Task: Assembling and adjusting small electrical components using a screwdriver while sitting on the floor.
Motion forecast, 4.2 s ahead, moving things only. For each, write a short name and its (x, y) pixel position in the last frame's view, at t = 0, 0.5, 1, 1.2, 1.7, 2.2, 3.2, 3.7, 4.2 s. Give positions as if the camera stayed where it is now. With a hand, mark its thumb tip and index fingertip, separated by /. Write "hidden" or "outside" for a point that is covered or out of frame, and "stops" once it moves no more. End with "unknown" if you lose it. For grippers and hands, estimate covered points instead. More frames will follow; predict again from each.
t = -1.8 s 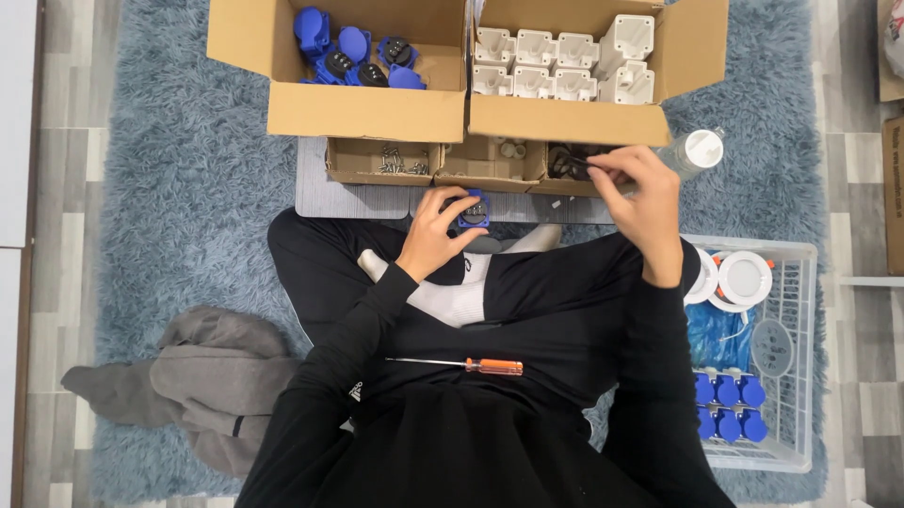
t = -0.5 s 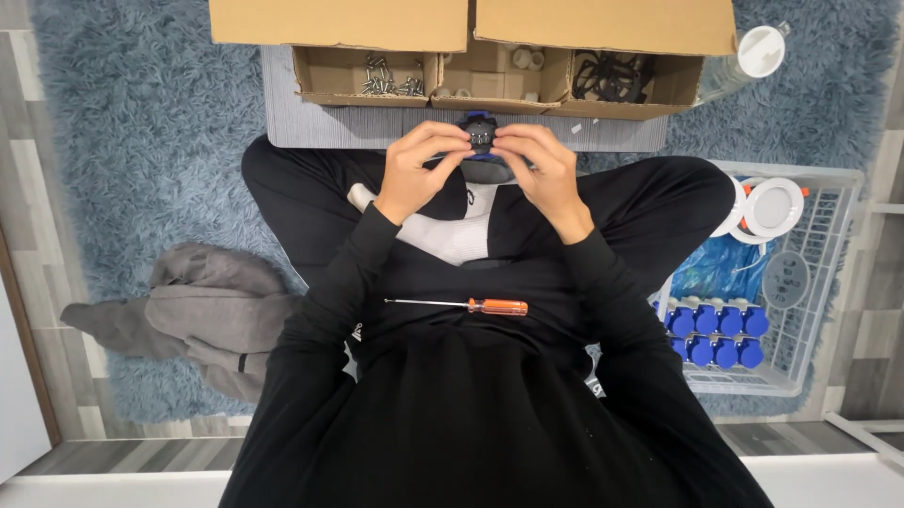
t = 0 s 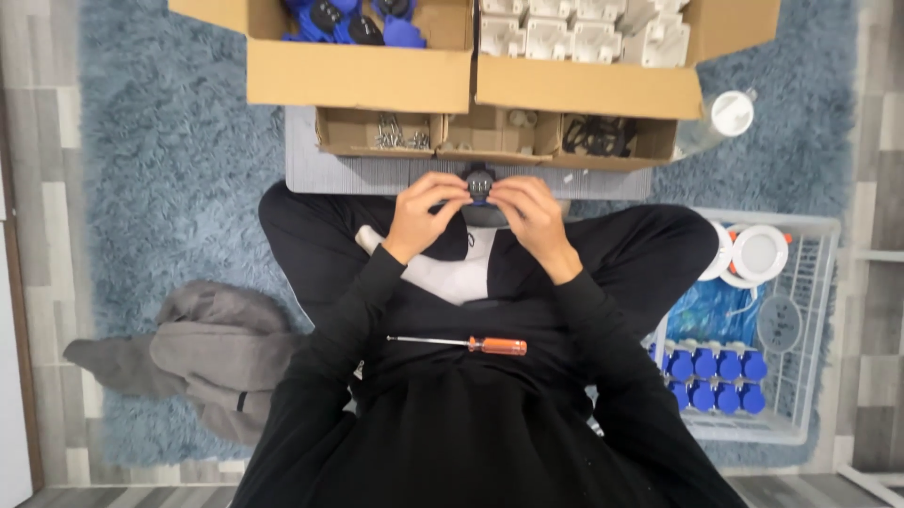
blue flip-lid socket: (479, 185) (479, 188) (479, 188) (478, 190) (477, 189) (477, 189) (488, 204) stops
black rubber gasket: (479, 183) (479, 187) (479, 187) (479, 189) (477, 187) (477, 189) (488, 207) stops
left hand: (465, 196)/(466, 196) (468, 196)/(467, 199) (466, 200)/(466, 203) (468, 205)/(466, 205) (475, 205)/(458, 196) (477, 205)/(464, 180) (478, 217)/(485, 191) (486, 217)/(483, 194) (480, 201)/(481, 191)

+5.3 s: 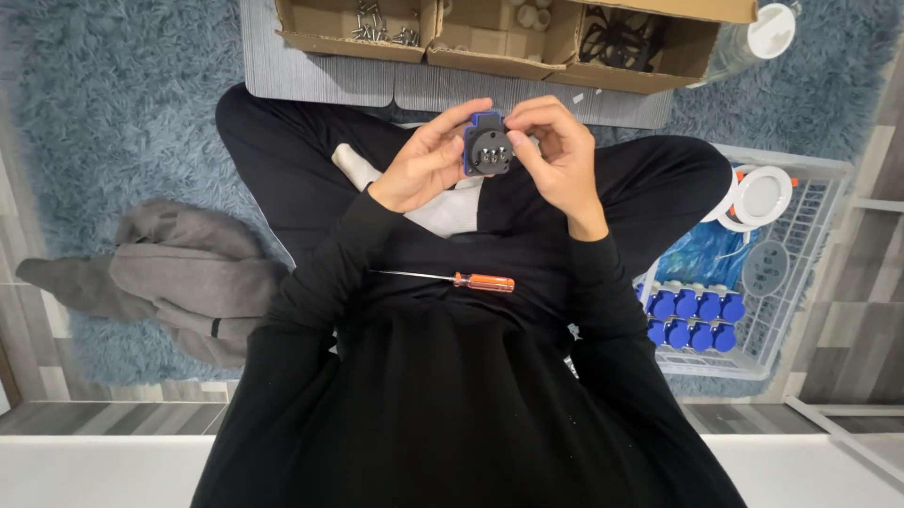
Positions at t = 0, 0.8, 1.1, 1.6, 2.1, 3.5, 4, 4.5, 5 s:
blue flip-lid socket: (486, 145) (467, 156) (468, 159) (462, 156) (452, 122) (487, 124) (443, 132) (433, 149) (432, 145)
black rubber gasket: (487, 147) (470, 158) (471, 159) (467, 158) hidden hidden hidden hidden hidden
white plastic socket housing: hidden hidden outside outside (513, 118) (487, 112) (452, 126) (443, 136) (451, 137)
left hand: (462, 137)/(487, 101) (446, 174)/(467, 120) (453, 177)/(472, 128) (452, 176)/(466, 134) (465, 156)/(452, 88) (492, 144)/(483, 83) (471, 140)/(457, 103) (460, 156)/(448, 123) (452, 142)/(446, 114)
right hand: (508, 131)/(509, 118) outside outside outside (504, 153)/(526, 99) (478, 153)/(511, 97) (511, 106)/(512, 56) (467, 4)/(482, 12) (462, 11)/(477, 43)

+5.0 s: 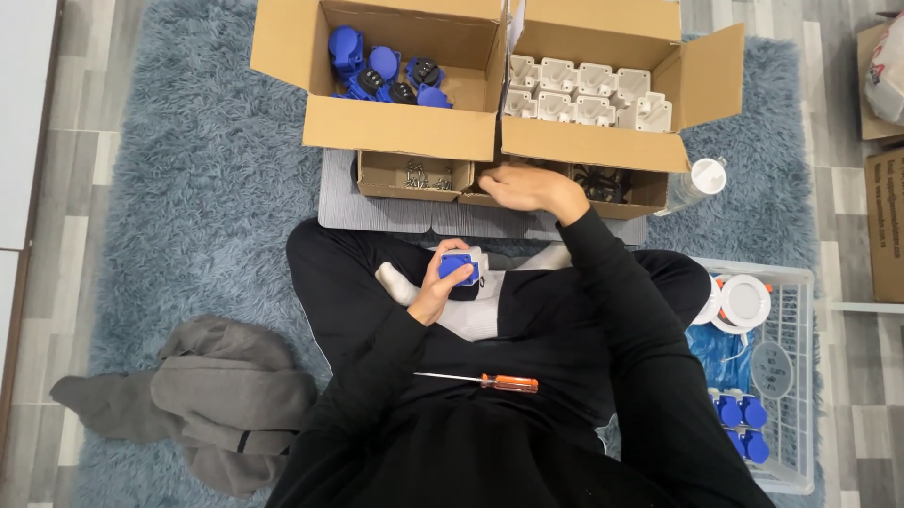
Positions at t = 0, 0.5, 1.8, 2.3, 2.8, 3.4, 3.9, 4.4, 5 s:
blue flip-lid socket: (456, 268) (453, 265) (459, 267) (474, 265) (492, 277) (483, 237) (488, 228) (479, 223) (480, 213)
white plastic socket housing: (470, 262) (470, 261) (475, 257) (484, 253) (496, 256) (477, 242) (483, 236) (479, 234) (477, 227)
orange-handled screwdriver: (484, 381) (484, 381) (484, 381) (484, 381) (484, 381) (482, 382) (487, 366) (550, 259) (477, 165)
left hand: (473, 266)/(466, 246) (469, 262)/(466, 245) (475, 267)/(472, 242) (497, 277)/(488, 244) (520, 287)/(503, 246) (495, 259)/(485, 217) (501, 248)/(487, 205) (497, 227)/(482, 199) (493, 242)/(468, 196)
right hand: (482, 180)/(489, 198) (497, 185)/(491, 177) (499, 273)/(496, 264) (504, 269)/(505, 263) (515, 262)/(510, 259) (491, 387)/(492, 380) (516, 376)/(502, 361) (600, 266)/(619, 239) (488, 176)/(499, 157)

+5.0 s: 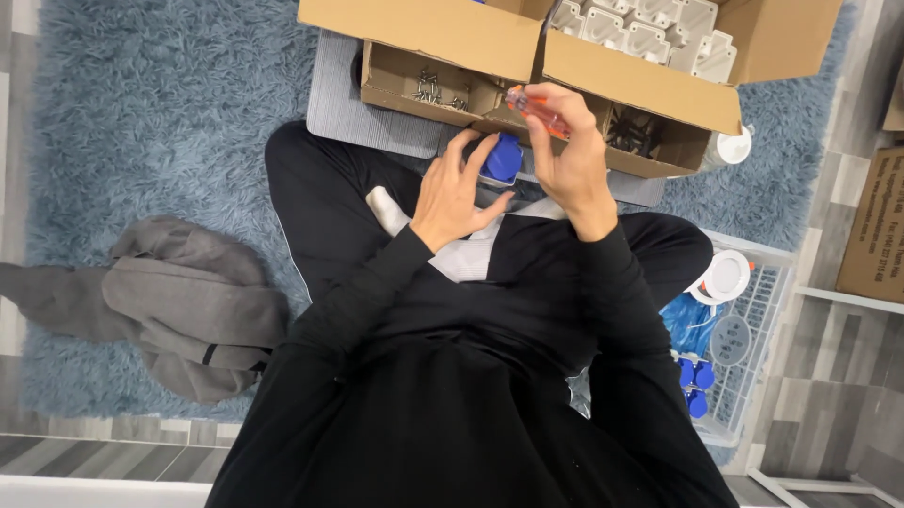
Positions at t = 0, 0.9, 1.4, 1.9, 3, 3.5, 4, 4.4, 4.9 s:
blue flip-lid socket: (501, 157) (524, 157) (524, 157) (524, 157) (524, 157) (506, 160) stops
white plastic socket housing: (496, 174) (519, 170) (519, 170) (519, 170) (519, 170) (501, 173) stops
orange-handled screwdriver: (520, 102) (645, 124) (630, 162) (624, 170) (656, 160) (684, 134) (662, 130) (650, 121) (646, 129)
small metal screw: hidden (497, 75) (475, 129) (466, 141) (486, 167) (562, 154) (564, 158) (558, 159) (567, 162)
left hand: (508, 192)/(492, 134) (471, 115)/(458, 72) (477, 133)/(485, 114) (454, 142)/(462, 123) (496, 182)/(500, 160) (517, 185)/(513, 143) stops
right hand: (527, 117)/(550, 97) (673, 136)/(692, 118) (665, 166)/(676, 153) (662, 174)/(668, 160) (684, 156)/(745, 119) (675, 118)/(766, 83) (642, 128)/(700, 54) (583, 101)/(659, 34) (603, 134)/(628, 53)

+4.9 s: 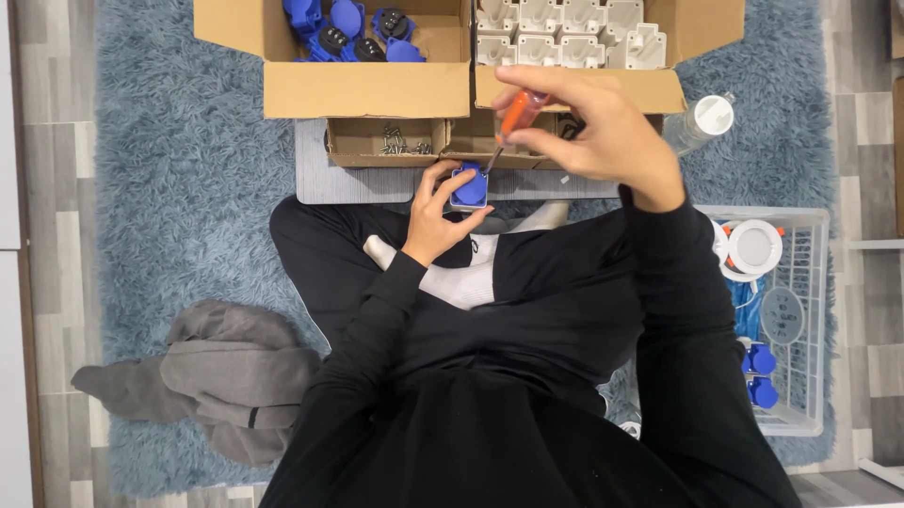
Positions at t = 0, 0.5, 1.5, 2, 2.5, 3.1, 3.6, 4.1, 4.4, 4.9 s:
orange-handled screwdriver: (508, 130) (512, 125) (509, 121) (510, 131) (510, 124) (505, 128) (501, 136) (505, 135) (506, 136) (573, 123)
right hand: (514, 142)/(498, 73) (517, 136)/(499, 57) (489, 123)/(489, 63) (528, 135)/(494, 65) (485, 102)/(495, 58) (493, 144)/(486, 76) (510, 151)/(483, 95) (483, 132)/(494, 74) (509, 145)/(502, 93) (573, 121)/(639, 41)

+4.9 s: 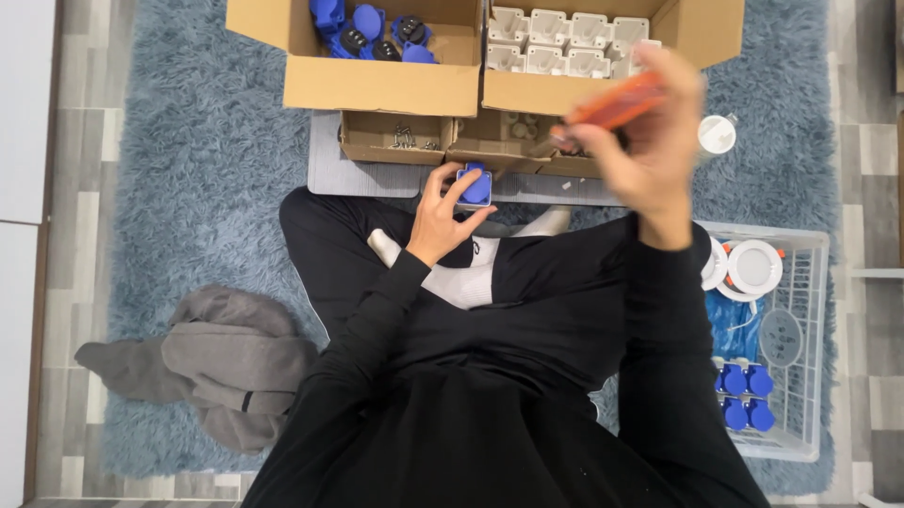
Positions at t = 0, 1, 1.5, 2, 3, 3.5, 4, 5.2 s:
orange-handled screwdriver: (576, 128) (507, 307) (509, 307) (525, 308) (477, 139) (493, 138) (526, 195) (531, 224)
small metal screw: hidden hidden hidden hidden hidden (415, 137) (408, 211) (439, 240)
right hand: (577, 128)/(639, 52) (498, 294)/(471, 263) (499, 297)/(472, 264) (515, 303)/(491, 264) (490, 143)/(509, 113) (526, 140)/(552, 114) (579, 187)/(598, 167) (571, 219)/(595, 192)

